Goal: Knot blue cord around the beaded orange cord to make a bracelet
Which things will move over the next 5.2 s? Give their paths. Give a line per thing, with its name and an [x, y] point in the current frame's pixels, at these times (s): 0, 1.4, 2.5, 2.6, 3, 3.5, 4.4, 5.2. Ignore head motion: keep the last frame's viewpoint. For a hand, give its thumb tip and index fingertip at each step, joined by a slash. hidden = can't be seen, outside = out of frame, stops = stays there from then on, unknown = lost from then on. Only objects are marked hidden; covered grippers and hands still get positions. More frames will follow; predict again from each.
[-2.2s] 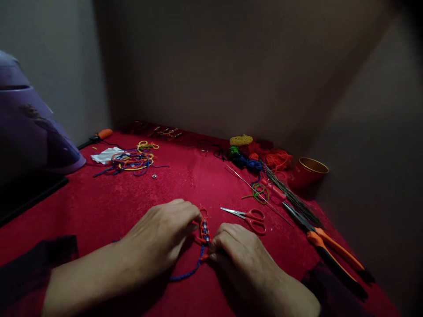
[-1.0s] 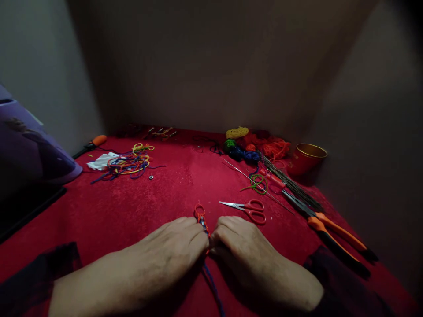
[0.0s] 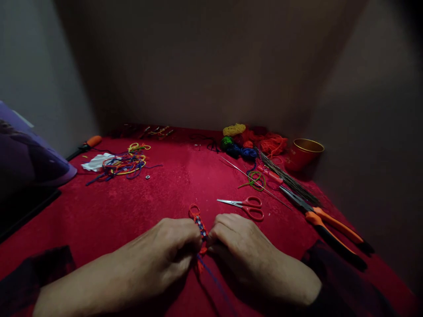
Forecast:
beaded orange and blue cord bracelet: [202, 231] [202, 228] [201, 222] [201, 222] [200, 222] [200, 224] [200, 225] [200, 217]
small silver nut bead: [147, 177] [147, 177] [147, 177] [147, 177] [147, 177] hidden hidden [203, 233]
left hand: [191, 250]/[202, 259] [198, 243]/[201, 255] [195, 243]/[197, 253] [195, 243]/[199, 252] [192, 244]/[195, 251] [151, 181]/[158, 185] [157, 186]/[154, 190] [204, 232]/[206, 244]
right hand: [212, 246]/[212, 250] [211, 241]/[206, 250] [208, 242]/[204, 250] [212, 245]/[204, 253] [209, 243]/[204, 254] [212, 238]/[207, 253] [214, 241]/[208, 252] [212, 237]/[208, 246]

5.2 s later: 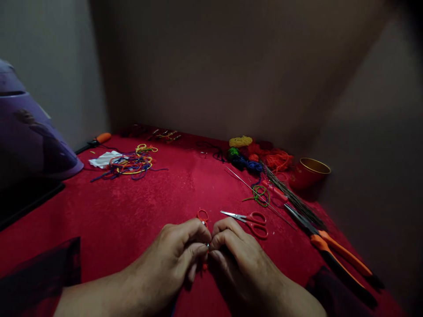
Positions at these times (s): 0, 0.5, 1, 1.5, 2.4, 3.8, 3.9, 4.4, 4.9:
beaded orange and blue cord bracelet: [205, 228] [206, 229] [207, 232] [209, 232] [210, 234] [213, 236] [214, 236] [214, 235] [213, 241]
left hand: [208, 245]/[210, 258] [211, 249]/[212, 257] [210, 254]/[209, 251] [214, 250]/[210, 249] [215, 253]/[210, 252] [217, 252]/[212, 254] [217, 254]/[216, 257] [215, 254]/[216, 268] [210, 258]/[211, 266]
right hand: [216, 251]/[211, 261] [216, 249]/[214, 260] [215, 253]/[209, 258] [218, 253]/[212, 253] [220, 253]/[215, 253] [221, 253]/[217, 259] [222, 254]/[218, 260] [222, 256]/[219, 264] [226, 262]/[219, 265]

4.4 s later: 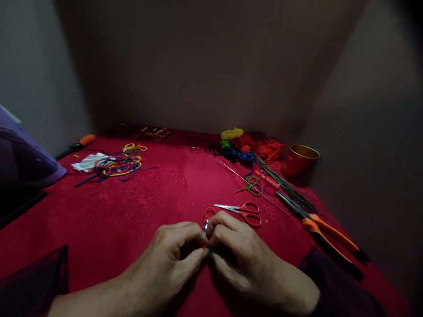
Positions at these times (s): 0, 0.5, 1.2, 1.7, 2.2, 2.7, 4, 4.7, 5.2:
small silver nut bead: [203, 243] [203, 240] [198, 251] [202, 241] [202, 243] [202, 239] [204, 239] hidden hidden
left hand: [207, 248]/[209, 261] [202, 253]/[204, 260] [209, 257]/[203, 248] [205, 251]/[203, 258] [203, 247]/[205, 248] [203, 247]/[203, 252] [207, 244]/[202, 251] [200, 253]/[202, 268] [195, 256]/[202, 268]
right hand: [214, 249]/[212, 257] [218, 254]/[212, 259] [211, 251]/[208, 258] [213, 251]/[211, 261] [212, 254]/[206, 251] [212, 247]/[204, 252] [221, 255]/[208, 256] [217, 253]/[215, 261] [219, 257]/[220, 264]

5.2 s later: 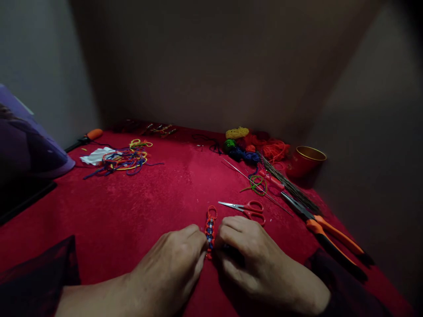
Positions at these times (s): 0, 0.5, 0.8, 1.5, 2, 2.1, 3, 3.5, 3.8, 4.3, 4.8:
left hand: [200, 250]/[207, 262] [203, 244]/[201, 262] [206, 245]/[205, 262] [206, 237]/[213, 248] [206, 243]/[214, 257] [207, 243]/[213, 254] [214, 247]/[210, 254] [206, 244]/[205, 255] [209, 244]/[206, 253] [208, 244]/[210, 253] [208, 245]/[207, 256]
right hand: [223, 252]/[225, 258] [222, 250]/[218, 253] [216, 248]/[213, 253] [217, 247]/[212, 251] [217, 245]/[213, 251] [217, 245]/[213, 251] [219, 244]/[215, 250] [219, 244]/[219, 255] [216, 243]/[215, 251] [219, 245]/[217, 250] [219, 244]/[211, 252]

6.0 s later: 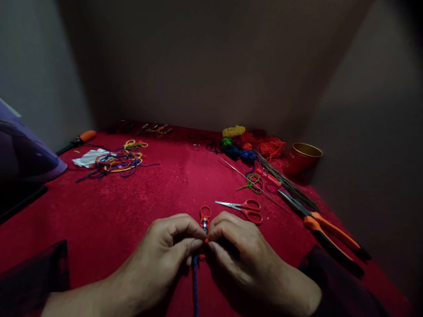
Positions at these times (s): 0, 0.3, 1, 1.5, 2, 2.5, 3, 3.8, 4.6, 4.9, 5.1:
small silver nut bead: hidden [203, 238] [204, 239] [206, 242] [206, 242] [205, 243] [206, 243] [207, 244] [208, 243] [207, 245] [208, 247]

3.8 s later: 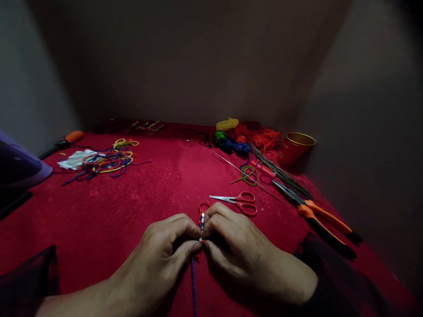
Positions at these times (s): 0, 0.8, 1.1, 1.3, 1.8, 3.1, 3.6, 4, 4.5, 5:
left hand: [201, 239]/[203, 250] [200, 241]/[203, 247] [200, 243]/[202, 247] [198, 242]/[200, 250] [196, 238]/[203, 244] [194, 245]/[194, 260] [193, 244]/[188, 258] [194, 245]/[194, 262] [193, 247]/[189, 263] [192, 245]/[189, 260]
right hand: [211, 239]/[207, 243] [210, 242]/[208, 246] [209, 243]/[206, 245] [207, 246]/[205, 246] [208, 241]/[203, 247] [204, 247]/[204, 250] [208, 248]/[204, 252] [206, 247]/[206, 252] [205, 247]/[206, 252] [205, 249]/[201, 250]

